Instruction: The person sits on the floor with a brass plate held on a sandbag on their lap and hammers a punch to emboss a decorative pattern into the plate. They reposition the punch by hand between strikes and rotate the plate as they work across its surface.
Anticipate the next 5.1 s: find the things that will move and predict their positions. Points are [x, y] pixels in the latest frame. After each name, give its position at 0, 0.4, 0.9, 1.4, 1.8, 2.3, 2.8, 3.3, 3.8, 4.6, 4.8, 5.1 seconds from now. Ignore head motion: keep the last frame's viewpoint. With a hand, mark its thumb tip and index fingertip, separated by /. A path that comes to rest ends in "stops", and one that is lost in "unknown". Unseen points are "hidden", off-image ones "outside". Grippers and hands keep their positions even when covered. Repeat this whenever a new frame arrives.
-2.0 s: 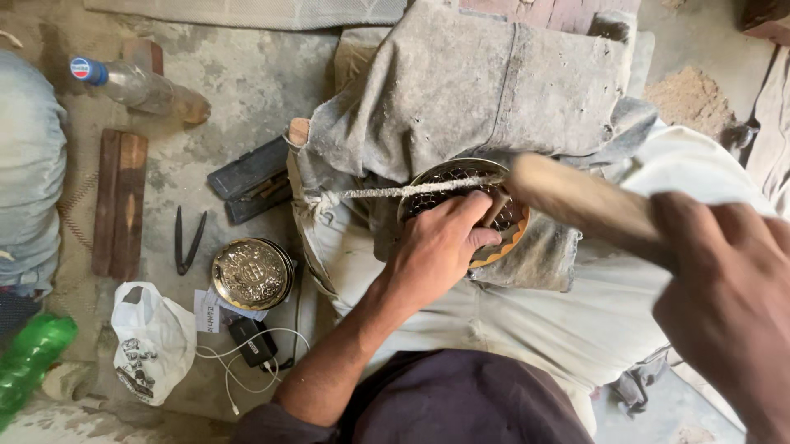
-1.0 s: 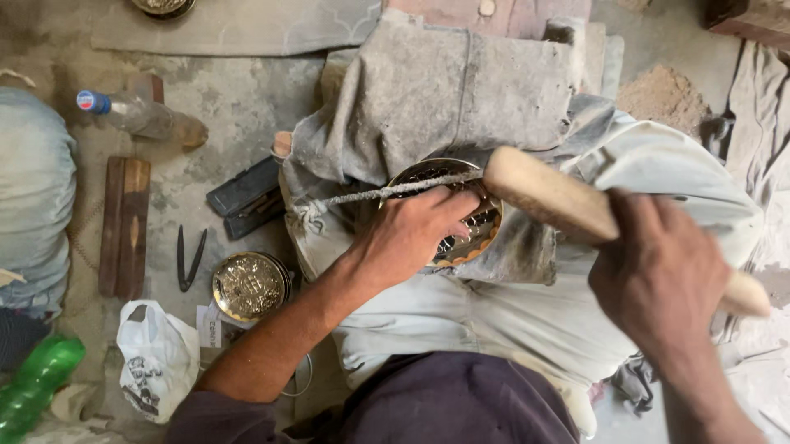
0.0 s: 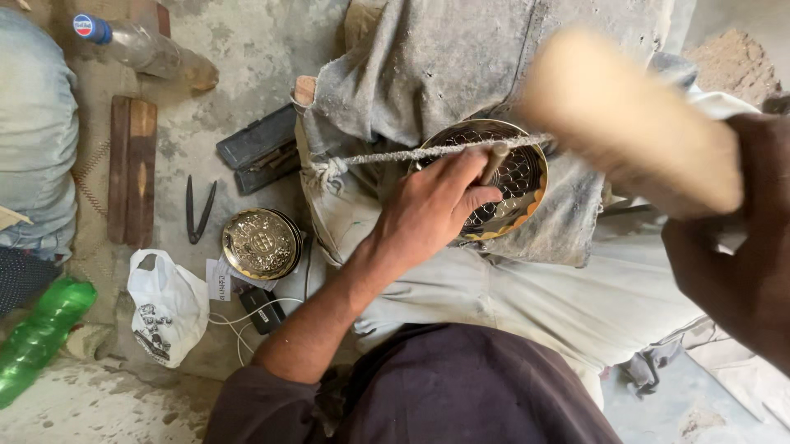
wooden mallet stick: [679, 154] [644, 238] [580, 320] [703, 295] [696, 245] [605, 158] [529, 149] [526, 116] [648, 141] [661, 210] [627, 184] [658, 229]
metal punch: [492, 165] [520, 181] [533, 245] [543, 206] [535, 190] [471, 175] [438, 207] [428, 200] [464, 188] [517, 182] [483, 179] [478, 175]
left hand: [497, 195]/[486, 154] [505, 210]/[527, 177] [504, 228]/[515, 229] [506, 207]/[525, 198] [496, 205]/[522, 186] [482, 195]/[466, 174] [468, 201]/[440, 207] [461, 203]/[433, 211] [477, 199]/[456, 191] [489, 204]/[494, 182] [481, 203]/[478, 177] [494, 202]/[484, 167]
right hand: [668, 191]/[669, 152] [642, 270]/[681, 236] [567, 347]/[614, 323] [624, 316]/[680, 289] [641, 276]/[683, 245] [650, 173]/[647, 122] [584, 145]/[535, 90] [592, 121]/[542, 54] [694, 162]/[679, 108] [685, 229]/[704, 184] [661, 205]/[669, 151] [663, 243]/[691, 193]

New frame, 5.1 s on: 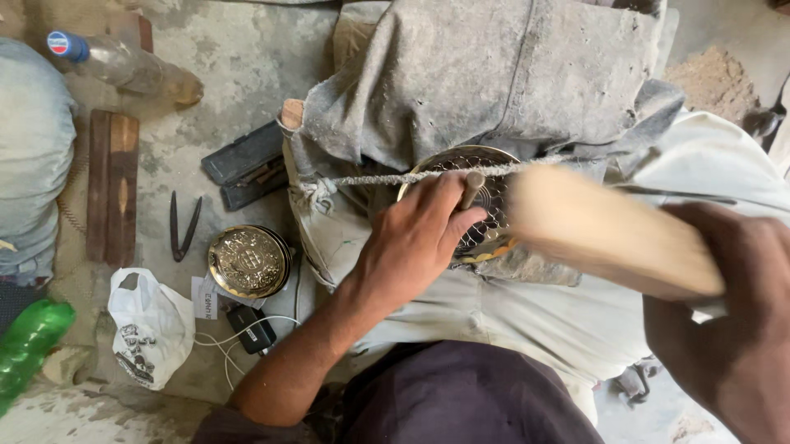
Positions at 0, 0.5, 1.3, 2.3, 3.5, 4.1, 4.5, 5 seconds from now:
wooden mallet stick: [648, 250] [706, 282] [637, 161] [602, 324] [676, 252] [641, 177] [637, 220] [621, 318]
metal punch: [469, 194] [543, 222] [452, 191] [530, 254] [455, 192] [437, 202] [484, 207] [514, 248]
left hand: [486, 220]/[475, 186] [506, 232]/[543, 210] [477, 208]/[453, 196] [495, 247]/[532, 239] [478, 216]/[463, 202] [466, 214]/[445, 210] [487, 231]/[484, 199] [481, 235]/[508, 230]
right hand: [654, 264]/[679, 216] [618, 297]/[661, 276] [662, 197]/[689, 120] [598, 343]/[628, 317] [636, 284]/[682, 255] [607, 178]/[611, 126] [661, 237]/[663, 195] [623, 330]/[646, 294]

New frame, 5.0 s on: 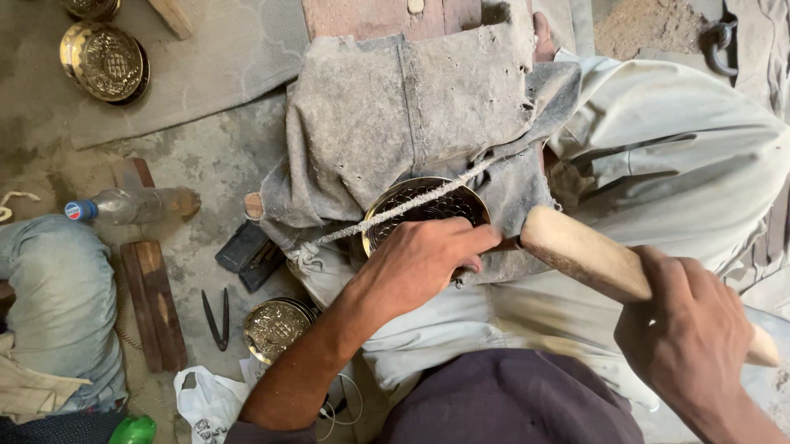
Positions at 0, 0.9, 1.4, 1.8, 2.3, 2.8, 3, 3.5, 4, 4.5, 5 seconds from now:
wooden mallet stick: [636, 279] [571, 174] [651, 265] [646, 282] [635, 269] [636, 246] [635, 244] [501, 115] [533, 151] [596, 159] [636, 140]
metal punch: [502, 245] [447, 222] [499, 237] [492, 229] [479, 224] [499, 231] [396, 232] [318, 202] [359, 202] [414, 225] [463, 208]
brass plate with honeycomb pattern: [426, 229] [426, 229] [426, 229] [426, 229] [426, 229] [426, 229] [426, 229] [430, 238] [446, 222] [454, 225] [454, 225]
white knotted rope: [400, 210] [400, 210] [400, 210] [400, 210] [400, 210] [400, 210] [400, 210] [374, 170] [394, 198] [406, 211] [406, 211]
left hand: [469, 244]/[491, 231] [467, 235]/[446, 224] [483, 261]/[496, 232] [482, 257]/[494, 223] [479, 250]/[484, 217] [483, 244]/[497, 217] [418, 238]/[409, 228] [340, 214]/[322, 201] [372, 213]/[356, 203] [440, 232]/[414, 215] [477, 228]/[459, 192]
right hand: [643, 290]/[650, 247] [613, 172]/[584, 134] [649, 289]/[659, 247] [629, 302]/[665, 268] [644, 287]/[655, 239] [674, 270]/[678, 225] [606, 257]/[624, 211] [488, 164]/[523, 126] [511, 196]/[537, 154] [572, 209]/[594, 151] [634, 176]/[642, 110]

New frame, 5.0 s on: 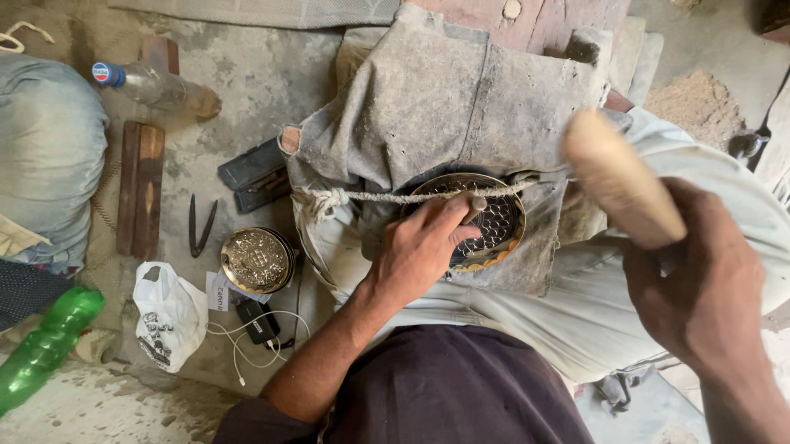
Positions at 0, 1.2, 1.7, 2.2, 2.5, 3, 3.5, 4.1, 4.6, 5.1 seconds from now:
wooden mallet stick: [646, 210] [561, 183] [539, 187] [647, 240] [665, 255] [596, 267] [565, 291] [622, 264] [587, 196] [617, 288]
metal punch: [472, 211] [440, 225] [436, 229] [475, 212] [475, 213] [478, 217] [487, 239] [431, 211] [444, 213] [516, 232]
left hand: [476, 233]/[474, 195] [460, 231]/[437, 221] [460, 234]/[435, 231] [478, 236]/[471, 207] [473, 238]/[476, 201] [462, 238]/[475, 210] [458, 246]/[479, 232] [458, 223]/[438, 216] [464, 223]/[445, 213] [485, 241]/[510, 222]
right hand: [630, 240]/[662, 186] [569, 175]/[558, 149] [557, 196]/[542, 146] [612, 279]/[661, 242] [608, 277]/[653, 252] [598, 285]/[612, 244] [558, 322]/[583, 288] [600, 293]/[637, 258] [601, 195]/[593, 150] [621, 303]/[640, 268]

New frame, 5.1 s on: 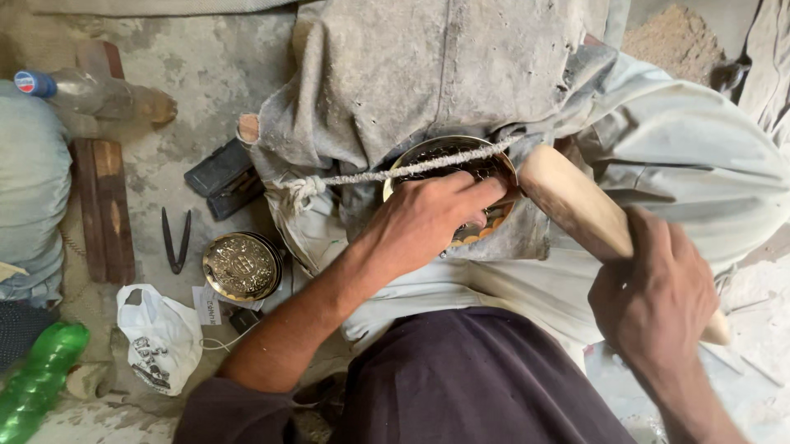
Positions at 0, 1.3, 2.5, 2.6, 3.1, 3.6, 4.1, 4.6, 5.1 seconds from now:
wooden mallet stick: [617, 241] [539, 141] [605, 172] [572, 143] [567, 153] [670, 230] [640, 189] [609, 180] [617, 273]
metal punch: [507, 197] [429, 190] [416, 200] [418, 199] [442, 203] [511, 213] [439, 190] [470, 195] [486, 193]
left hand: [477, 212]/[499, 187] [458, 201]/[435, 201] [452, 207]/[427, 201] [452, 205]/[428, 203] [464, 209]/[440, 209] [486, 223]/[501, 211] [460, 209]/[438, 187] [473, 218]/[469, 180] [476, 224]/[479, 193]
right hand: [623, 255]/[639, 217] [574, 147]/[554, 98] [630, 199]/[641, 148] [596, 173]/[604, 108] [580, 168]/[578, 97] [647, 259]/[668, 217] [636, 216]/[663, 175] [642, 200]/[638, 149] [598, 299]/[625, 264]

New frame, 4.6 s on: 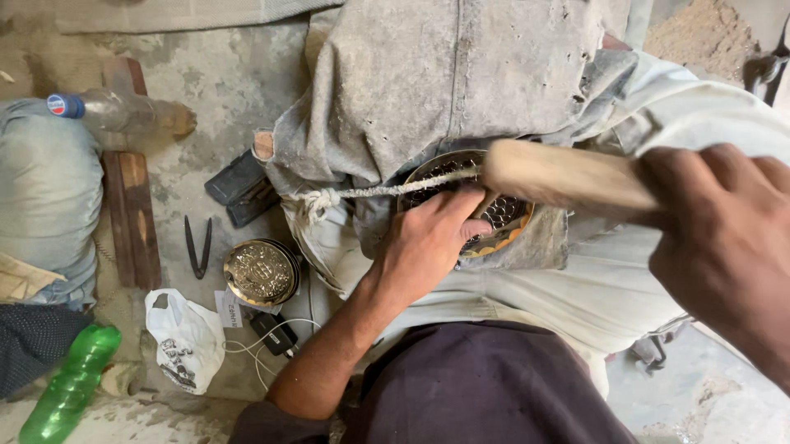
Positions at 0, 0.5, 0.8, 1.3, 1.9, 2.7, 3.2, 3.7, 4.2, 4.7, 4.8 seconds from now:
wooden mallet stick: [630, 189] [639, 280] [702, 238] [600, 148] [622, 178] [548, 190] [610, 180] [721, 225] [618, 146] [605, 156] [650, 145]
metal punch: [484, 203] [500, 201] [493, 194] [467, 190] [479, 192] [371, 186] [361, 193] [509, 178] [470, 182] [475, 191] [484, 182]
left hand: [487, 227]/[483, 189] [490, 233]/[493, 202] [488, 223]/[488, 183] [476, 217]/[463, 187] [481, 221]/[470, 191] [381, 195]/[367, 170] [389, 204]/[372, 193] [508, 204]/[512, 160] [486, 200]/[467, 172] [492, 202]/[471, 187] [498, 205]/[480, 174]
right hand: [665, 209]/[661, 156] [619, 306]/[648, 271] [640, 263]/[691, 229] [627, 182]/[636, 132] [658, 195]/[646, 149] [524, 214]/[557, 184] [563, 201]/[598, 175] [660, 262]/[711, 222] [649, 165]/[649, 112] [676, 165]/[664, 118] [708, 152]/[707, 110]

